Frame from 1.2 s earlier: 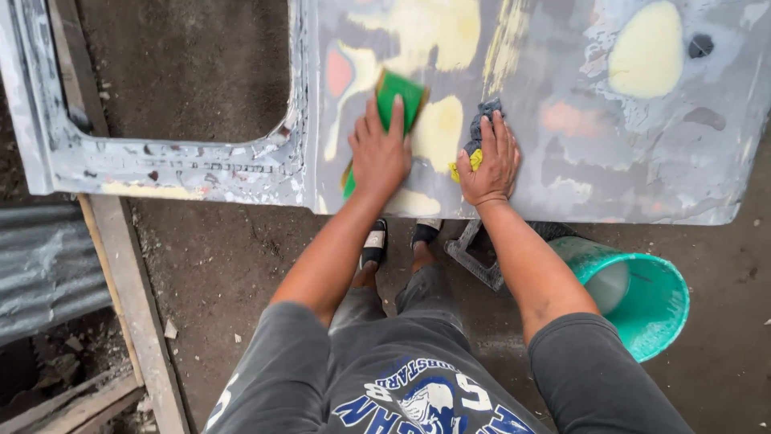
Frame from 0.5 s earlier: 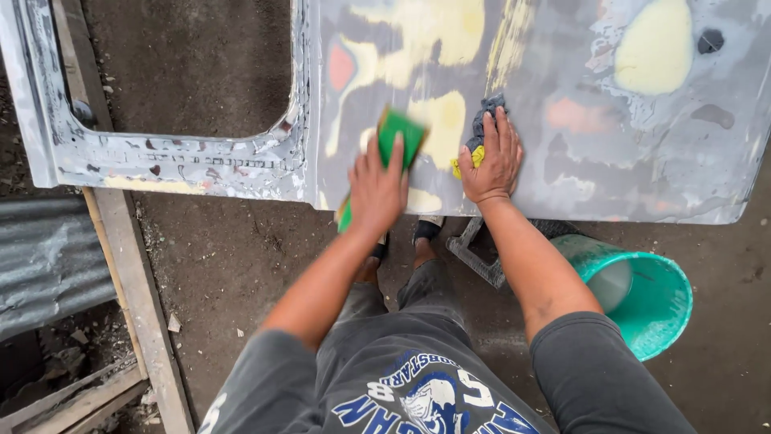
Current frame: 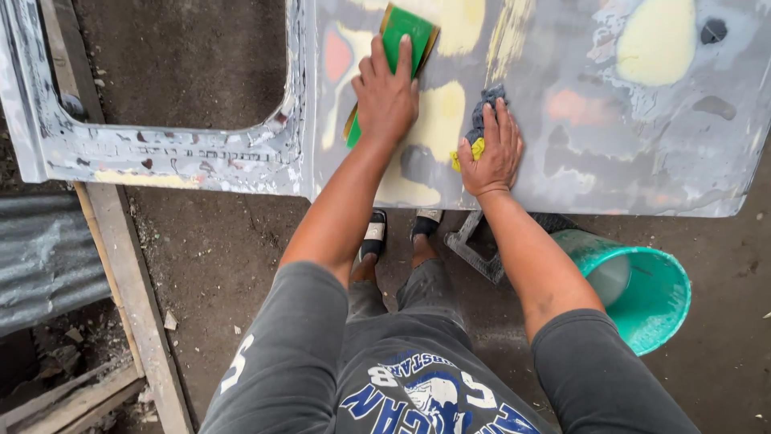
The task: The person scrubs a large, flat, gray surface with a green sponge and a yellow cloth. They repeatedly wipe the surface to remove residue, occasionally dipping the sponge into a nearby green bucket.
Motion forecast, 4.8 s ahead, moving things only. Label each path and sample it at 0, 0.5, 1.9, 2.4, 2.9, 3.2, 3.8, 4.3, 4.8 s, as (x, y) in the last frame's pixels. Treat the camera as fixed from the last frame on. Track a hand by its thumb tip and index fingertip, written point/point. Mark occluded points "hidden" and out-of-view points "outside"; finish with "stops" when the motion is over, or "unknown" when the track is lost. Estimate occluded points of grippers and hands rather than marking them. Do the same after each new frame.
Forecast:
green sanding block: (389, 77) (384, 84) (381, 79) (368, 133) (359, 210) (379, 85) (380, 87) (366, 180) (362, 202)
left hand: (412, 92)/(402, 45) (410, 92)/(400, 42) (403, 89)/(393, 40) (393, 138)/(382, 95) (382, 214)/(373, 177) (402, 91)/(390, 45) (405, 93)/(393, 46) (392, 184)/(381, 147) (386, 208)/(378, 169)

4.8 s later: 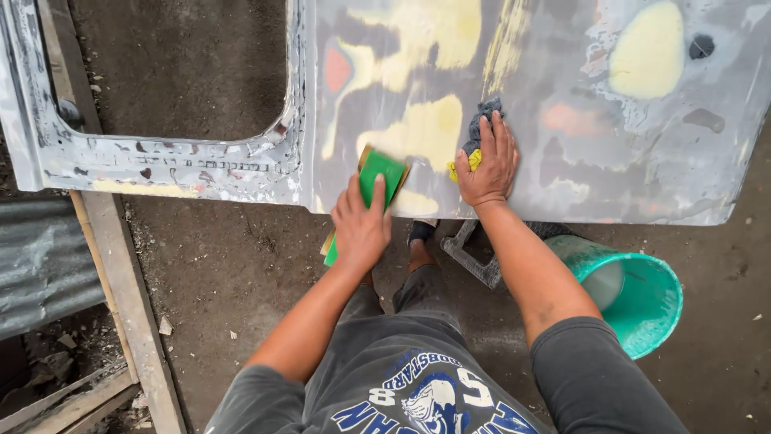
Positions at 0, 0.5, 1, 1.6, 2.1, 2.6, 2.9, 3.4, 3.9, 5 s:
green sanding block: (364, 209) (392, 127) (402, 84) (401, 106) (380, 178) (356, 214) (378, 88) (367, 181) (354, 211) (297, 180)
gray and yellow cloth: (478, 141) (478, 141) (478, 141) (478, 141) (478, 141) (478, 141) (478, 141) (478, 141) (478, 141) (337, 187)
left hand: (388, 215)/(380, 177) (415, 137)/(408, 91) (424, 99)/(419, 51) (422, 114)/(423, 69) (397, 184)/(403, 147) (380, 221)/(378, 182) (401, 99)/(399, 51) (394, 188)/(393, 152) (378, 213)/(373, 176) (312, 167)/(274, 138)
right hand: (463, 155)/(486, 118) (463, 154)/(487, 118) (463, 153)/(488, 117) (462, 156)/(486, 119) (463, 152)/(486, 116) (459, 154)/(482, 119) (461, 156)/(484, 119) (463, 154)/(486, 119) (463, 154)/(482, 121) (343, 199)/(328, 174)

